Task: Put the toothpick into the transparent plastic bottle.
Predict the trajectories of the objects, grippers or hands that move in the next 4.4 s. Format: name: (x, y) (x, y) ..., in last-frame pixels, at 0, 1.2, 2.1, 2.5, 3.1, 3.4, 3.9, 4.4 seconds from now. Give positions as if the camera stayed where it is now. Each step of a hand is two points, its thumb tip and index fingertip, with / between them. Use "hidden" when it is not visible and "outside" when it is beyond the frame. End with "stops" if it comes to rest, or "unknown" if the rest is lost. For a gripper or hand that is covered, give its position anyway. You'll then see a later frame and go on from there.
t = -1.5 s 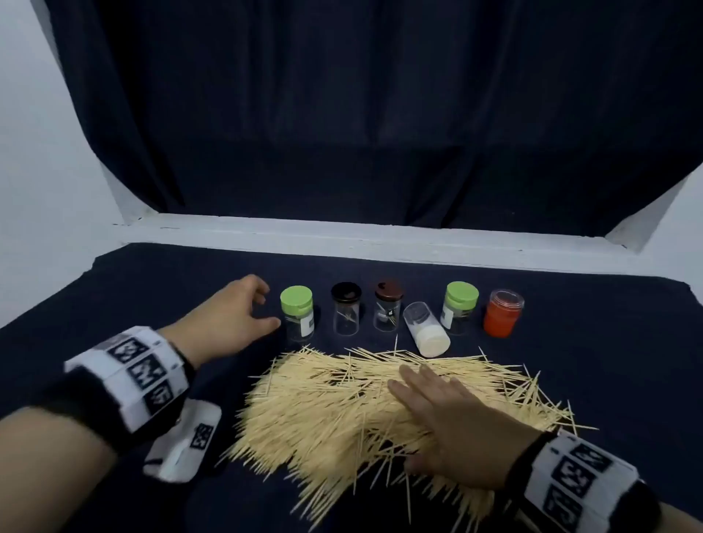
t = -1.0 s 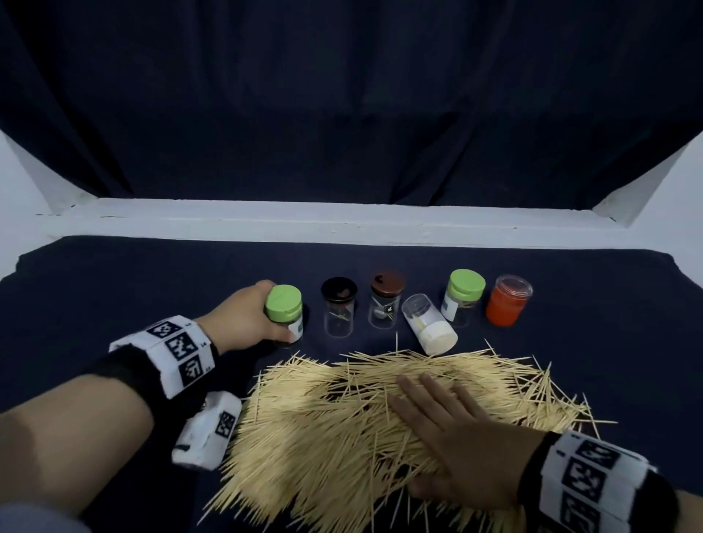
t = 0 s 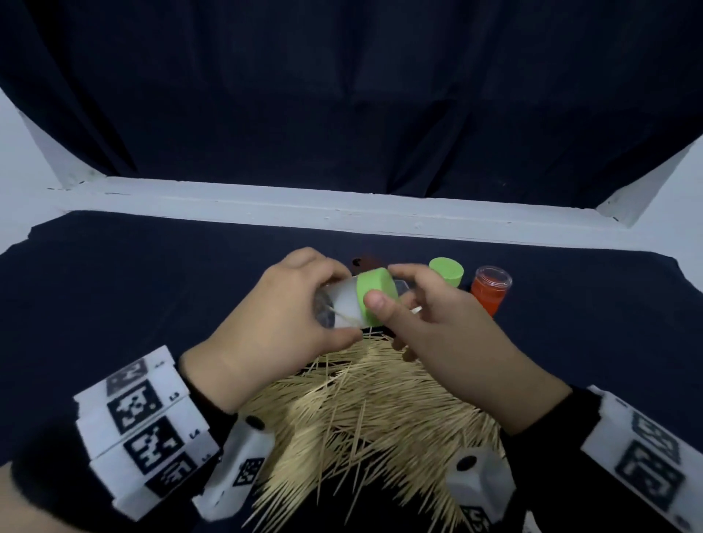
clear plastic bottle with white label: (341, 304) (421, 293) (347, 312) (341, 331) (342, 338) (337, 334) (355, 332) (353, 332)
green bottle lid: (376, 296) (600, 382) (606, 378) stops
bunch of wooden toothpicks: hidden hidden hidden (410, 369) (398, 358) (395, 348) (382, 330) (377, 325)
left hand: (365, 336)/(361, 280) (452, 318)/(421, 279) (372, 339)/(345, 306) (367, 351)/(342, 322) (365, 360)/(339, 333) (353, 358)/(336, 323) (386, 357)/(366, 321) (387, 352)/(362, 325)
right hand: (373, 301)/(373, 270) (583, 387)/(589, 356) (418, 423)/(410, 343) (414, 399)/(408, 349) (425, 372)/(417, 349) (427, 353)/(417, 340) (425, 315)/(407, 309) (393, 339)/(359, 277)

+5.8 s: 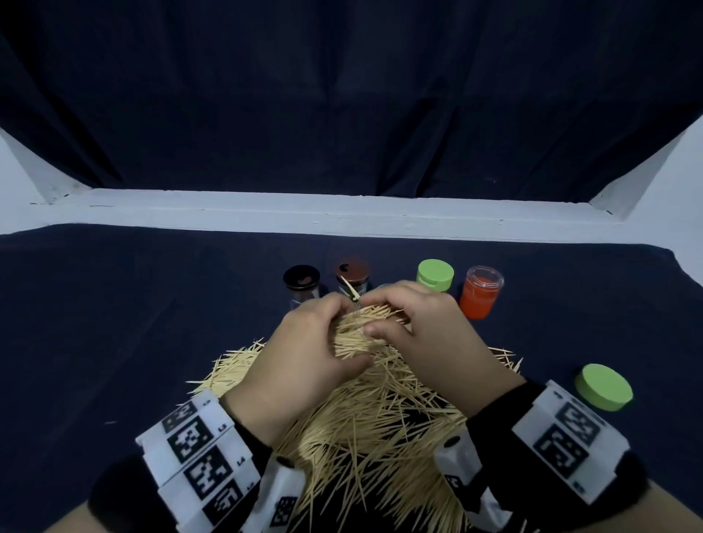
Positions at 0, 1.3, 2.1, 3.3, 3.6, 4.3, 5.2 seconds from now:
clear plastic bottle with white label: (343, 335) (341, 324) (337, 317) (335, 295) stops
bunch of wooden toothpicks: (360, 329) (354, 319) (346, 319) (344, 301) (343, 294) (348, 304) (348, 298)
left hand: (377, 360)/(365, 317) (367, 346)/(351, 306) (366, 344)/(352, 297) (359, 324)/(341, 267) (363, 328)/(348, 268) (363, 325)/(347, 267) (366, 326)/(353, 268)
right hand: (364, 323)/(356, 297) (370, 320)/(374, 299) (353, 317)/(365, 265) (368, 294)/(359, 275) (351, 323)/(336, 305) (369, 297)/(366, 293) (357, 314)/(346, 316)

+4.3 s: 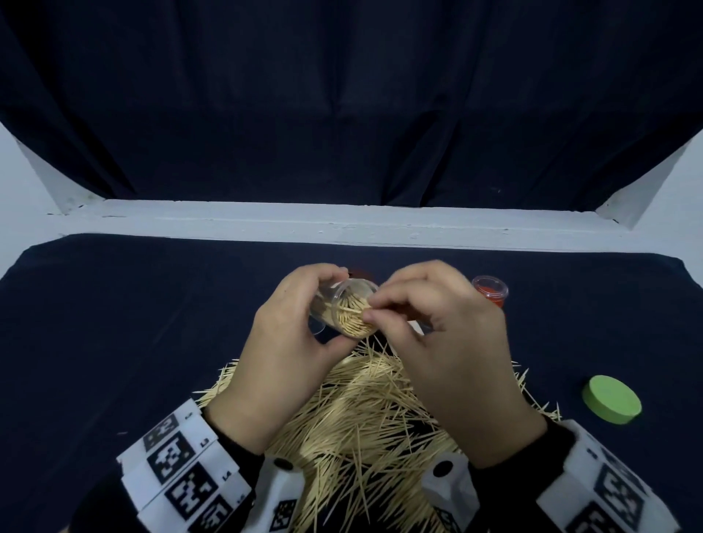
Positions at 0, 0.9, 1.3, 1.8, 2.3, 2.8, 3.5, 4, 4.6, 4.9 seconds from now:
clear plastic bottle with white label: (343, 307) (341, 305) (343, 306) (342, 304) (341, 305) (344, 310) (338, 337) (341, 337) (326, 340) (323, 343)
bunch of wooden toothpicks: (350, 314) (351, 308) (352, 313) (351, 312) (347, 317) (354, 320) (349, 348) (351, 348) (333, 351) (328, 352)
bunch of wooden toothpicks: hidden hidden hidden hidden hidden hidden (443, 488) (412, 403) (385, 370) (383, 327)
left hand: (366, 334)/(350, 278) (369, 336)/(356, 279) (366, 333)/(357, 279) (363, 331)/(349, 276) (370, 334)/(358, 279) (362, 339)/(350, 284) (357, 368)/(345, 313) (359, 367)/(348, 318) (340, 364)/(328, 325) (340, 367)/(324, 326)
right hand: (371, 308)/(368, 304) (360, 324)/(348, 326) (363, 314)/(358, 299) (388, 319)/(375, 307) (365, 316)/(343, 304) (395, 297)/(380, 284) outside/(454, 448) (444, 446)/(444, 441) (425, 372)/(418, 372) (416, 340)/(415, 338)

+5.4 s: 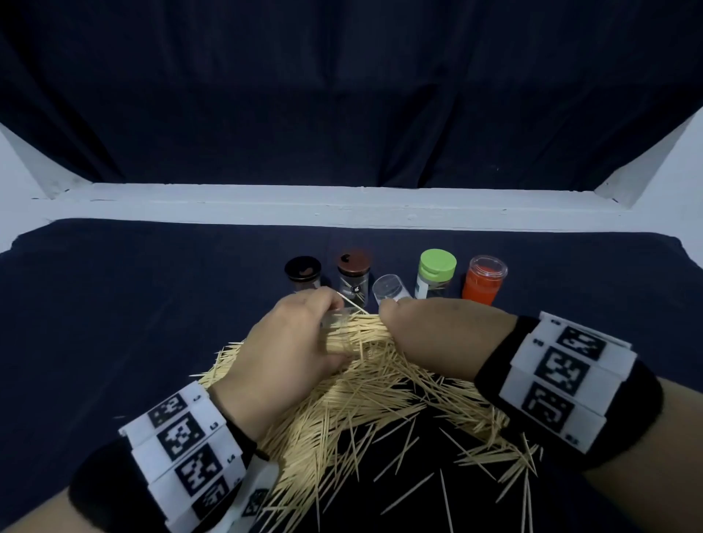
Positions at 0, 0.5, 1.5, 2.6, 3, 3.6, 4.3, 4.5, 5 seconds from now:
clear plastic bottle with white label: (337, 332) (335, 331) (335, 328) (332, 326) (331, 324) (338, 313) (334, 308) (333, 308) (330, 298)
bunch of wooden toothpicks: (360, 331) (355, 325) (349, 311) (343, 321) (343, 320) (350, 311) (342, 311) (343, 316) (338, 304)
left hand: (357, 358)/(345, 311) (363, 357)/(345, 310) (364, 350)/(338, 304) (367, 348)/(347, 299) (364, 345)/(346, 303) (366, 342)/(345, 291) (351, 332)/(339, 282) (354, 335)/(348, 285) (354, 325)/(341, 273)
right hand: (408, 320)/(392, 321) (376, 338)/(345, 277) (366, 289)/(352, 279) (352, 310)/(337, 299) (333, 326)/(330, 309) (355, 289)/(355, 284) (348, 313)/(368, 304) (352, 320)/(341, 315) (358, 314)/(334, 309)

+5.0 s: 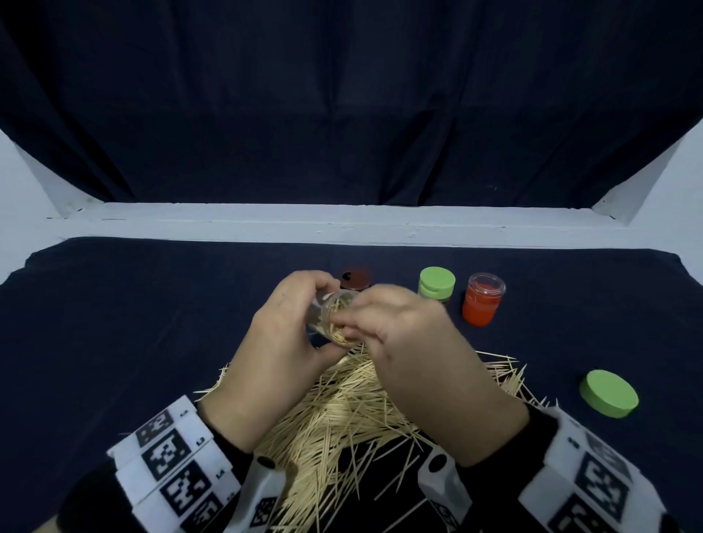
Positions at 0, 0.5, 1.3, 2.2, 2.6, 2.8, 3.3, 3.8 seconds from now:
clear plastic bottle with white label: (331, 316) (328, 313) (341, 318) (310, 331) (309, 333) (309, 336) (304, 341) (321, 350)
bunch of wooden toothpicks: (338, 322) (336, 316) (352, 329) (319, 336) (318, 338) (317, 341) (310, 346) hidden
bunch of wooden toothpicks: hidden hidden hidden hidden (361, 368) (363, 364) (361, 328) (339, 345)
left hand: (354, 343)/(342, 292) (353, 342)/(345, 293) (362, 347)/(353, 294) (331, 360)/(312, 314) (329, 363)/(311, 319) (326, 364)/(309, 323) (314, 361)/(303, 323) (336, 377)/(328, 325)
right hand: (357, 332)/(335, 327) (338, 329)/(333, 328) (360, 326)/(349, 317) (376, 425)/(373, 379) (391, 399)/(394, 390) (389, 367)/(384, 360) (392, 328)/(385, 322) (366, 327)/(359, 323)

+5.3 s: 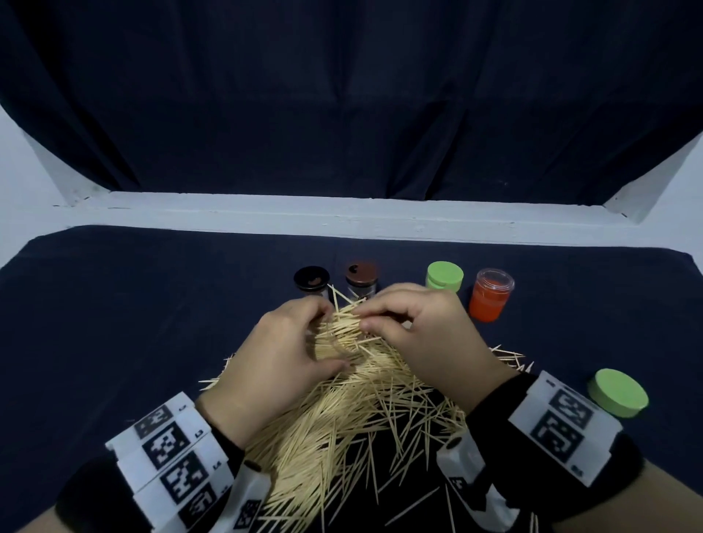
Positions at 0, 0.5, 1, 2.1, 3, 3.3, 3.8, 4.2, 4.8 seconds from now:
clear plastic bottle with white label: (327, 341) (327, 339) (332, 343) (328, 330) (328, 325) (331, 322) (324, 325) (331, 328) (330, 320)
left hand: (356, 369)/(340, 320) (357, 364)/(340, 317) (365, 375)/(348, 319) (355, 357)/(335, 305) (349, 355)/(344, 303) (352, 350)/(341, 303) (350, 353)/(342, 306) (356, 359)/(350, 302) (351, 352)/(339, 298)
right hand: (362, 322)/(352, 311) (364, 331)/(358, 297) (350, 343)/(342, 306) (370, 314)/(365, 284) (352, 332)/(355, 320) (361, 320)/(360, 290) (327, 339)/(319, 309) (347, 327)/(338, 322) (359, 312)/(341, 307)

